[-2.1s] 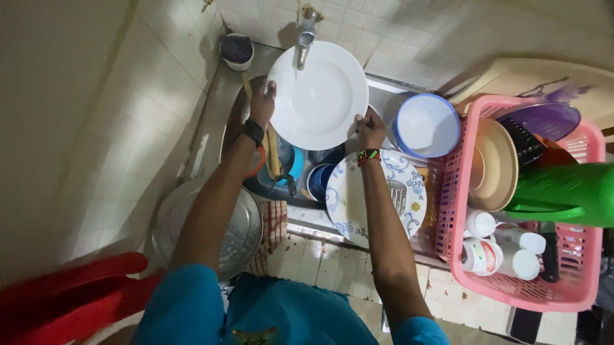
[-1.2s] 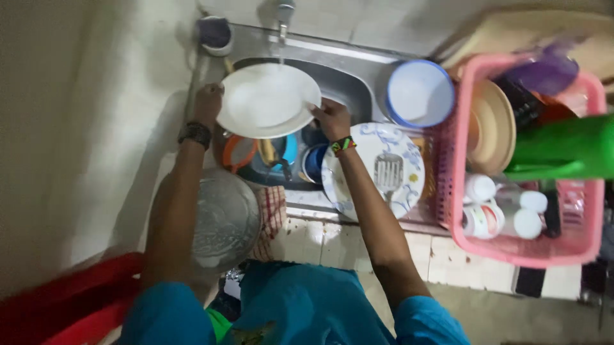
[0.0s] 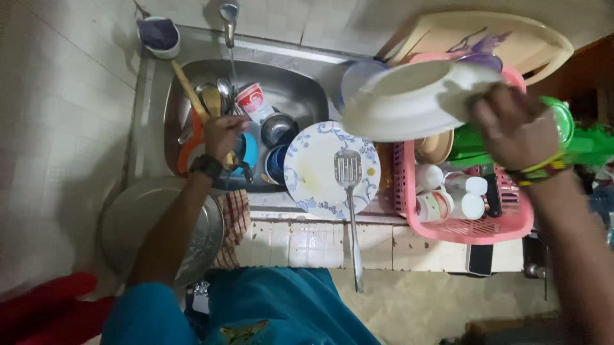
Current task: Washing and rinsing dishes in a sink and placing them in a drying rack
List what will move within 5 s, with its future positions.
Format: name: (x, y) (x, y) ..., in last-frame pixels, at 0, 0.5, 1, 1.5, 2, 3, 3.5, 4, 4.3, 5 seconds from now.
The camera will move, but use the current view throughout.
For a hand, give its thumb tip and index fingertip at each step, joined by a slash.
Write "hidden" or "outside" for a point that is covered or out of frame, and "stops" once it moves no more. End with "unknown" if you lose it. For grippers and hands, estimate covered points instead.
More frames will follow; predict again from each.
plain white deep plate: (420, 100) (462, 108) (440, 110) stops
white plate with blue floral rim: (332, 170) (332, 170) (332, 170) (333, 166) (333, 165) (281, 164) (306, 154) (254, 122) (241, 108) (276, 102)
metal slotted spatula: (351, 209) (351, 209) (351, 209) (351, 209) (352, 200) (377, 181) (358, 170) (350, 170) (337, 164) (283, 99)
left hand: (246, 123)/(247, 117) (234, 154)/(235, 151) (241, 172)/(245, 162) (288, 188)/(285, 171) (303, 180)/(284, 161) (260, 186)/(253, 169) (276, 187)/(275, 183) (232, 137)/(211, 128) (215, 132)/(216, 135) (224, 120)/(222, 110)
right hand: (480, 104)/(473, 101) (492, 116)/(482, 119) (471, 127)/(460, 117) (367, 199)/(380, 189) (354, 237)/(361, 230) (384, 219)/(387, 215) (361, 203)/(364, 192) (355, 194)/(359, 184) (349, 182)/(358, 167) (259, 107)/(263, 75)

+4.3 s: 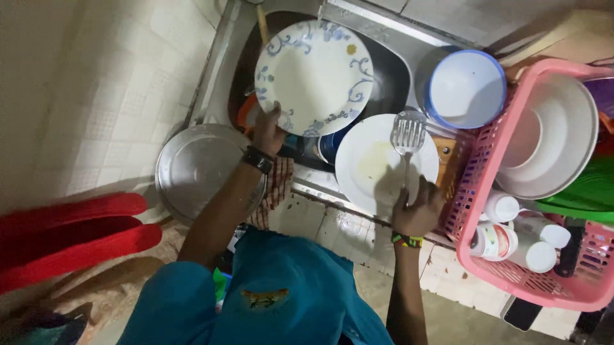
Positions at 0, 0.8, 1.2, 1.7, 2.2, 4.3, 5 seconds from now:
white plate with blue floral rim: (314, 78) (352, 76) (353, 81) (344, 64) (325, 70) (376, 45) (382, 23)
metal slotted spatula: (405, 174) (421, 125) stops
left hand: (280, 96)/(281, 98) (291, 82)/(293, 71) (289, 83)/(291, 69) (278, 66)/(290, 64) (258, 62)/(255, 66) (317, 16)/(317, 6) outside
right hand: (404, 187)/(420, 174) (333, 79)/(347, 43) (312, 58)/(317, 19) (285, 54)/(290, 19) (292, 29)/outside (341, 17)/outside (311, 29)/outside

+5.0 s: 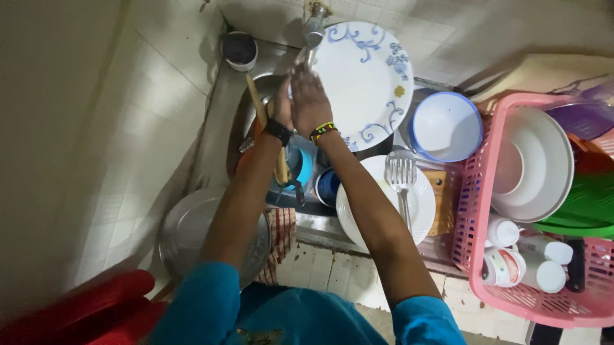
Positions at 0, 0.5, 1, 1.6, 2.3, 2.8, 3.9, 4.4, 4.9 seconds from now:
white plate with blue floral rim: (352, 86) (313, 80) (303, 91) (316, 108) (315, 120) (298, 106) (314, 119) (334, 110) (314, 100)
left hand: (288, 67)/(303, 70) (252, 70)/(263, 78) (247, 93)/(247, 74) (258, 98)/(272, 109) (266, 102)/(264, 94) (241, 94)/(250, 93) (263, 109)/(266, 105) (279, 83)/(283, 87) (252, 149)/(262, 124)
right hand: (289, 100)/(290, 71) (293, 152)/(287, 122) (320, 101)/(340, 74) (297, 88)/(318, 58) (279, 99)/(287, 68) (322, 101)/(332, 71) (349, 130)/(351, 131) (350, 149)/(363, 144) (335, 133)/(334, 133)

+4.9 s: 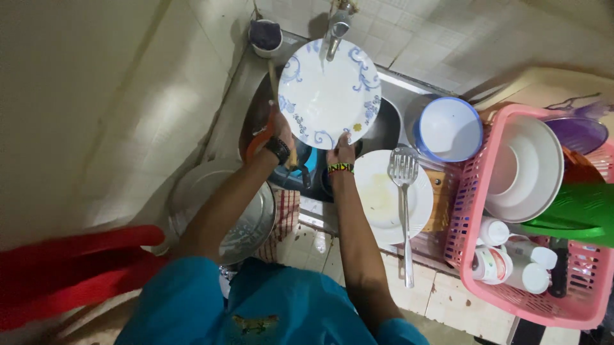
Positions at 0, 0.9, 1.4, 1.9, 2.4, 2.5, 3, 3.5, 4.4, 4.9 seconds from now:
white plate with blue floral rim: (330, 94) (299, 118) (346, 123) (323, 143) (329, 117) (331, 107) (325, 99) (314, 103) (305, 104) (301, 98)
left hand: (265, 134)/(277, 112) (252, 119)/(266, 115) (296, 124)/(298, 127) (299, 90)/(313, 102) (296, 87)/(292, 80) (295, 81)/(293, 80) (337, 23)/(330, 27) (345, 18)/(348, 7) (345, 22)/(336, 23) (311, 75)/(307, 54)
right hand: (347, 127)/(345, 127) (327, 136)/(330, 141) (366, 159)/(374, 155) (359, 181)/(367, 161) (373, 156)/(379, 136) (367, 147)/(367, 136) (366, 128)/(358, 134) (359, 123)/(348, 133) (351, 121)/(342, 133) (351, 116)/(342, 113)

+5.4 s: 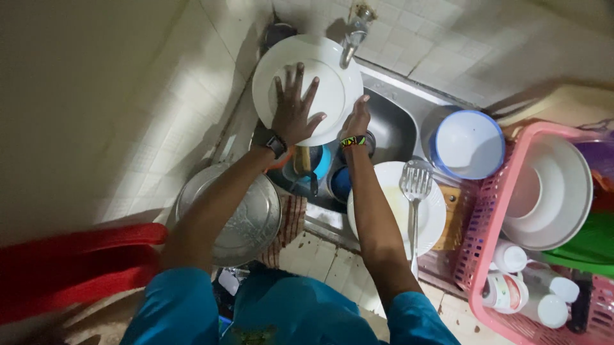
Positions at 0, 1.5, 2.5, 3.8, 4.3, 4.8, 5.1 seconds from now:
white plate with blue floral rim: (307, 90) (305, 83) (374, 87) (364, 106) (331, 88) (305, 81) (308, 89)
left hand: (326, 114)/(319, 79) (345, 122)/(352, 97) (335, 125)/(340, 101) (334, 70)/(321, 70) (302, 107)/(272, 80) (315, 121)/(292, 122) (315, 140)/(288, 140)
right hand: (368, 96)/(350, 88) (363, 89)/(348, 96) (425, 137)/(405, 124) (408, 135)/(392, 141) (380, 109)/(369, 113) (360, 86)/(355, 91) (351, 89)/(354, 96)

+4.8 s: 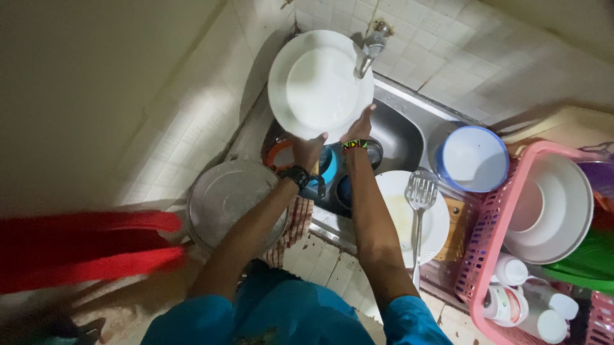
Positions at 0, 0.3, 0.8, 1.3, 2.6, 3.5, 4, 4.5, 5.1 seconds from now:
white plate with blue floral rim: (320, 87) (322, 95) (353, 113) (356, 127) (351, 102) (373, 125) (345, 149) (380, 148) (586, 190)
left hand: (328, 126)/(305, 126) (325, 145)/(297, 144) (314, 141)/(312, 135) (315, 115)/(313, 121) (313, 103)/(314, 96) (338, 117)/(334, 114) (333, 107)/(341, 112) (333, 132)/(340, 111) (350, 140)/(355, 128)
right hand: (375, 95)/(368, 100) (366, 97)/(366, 105) (393, 125)/(391, 137) (376, 148)/(396, 155) (377, 142)/(384, 138) (393, 152)/(395, 152) (376, 182)/(373, 161) (437, 186)/(431, 176) outside

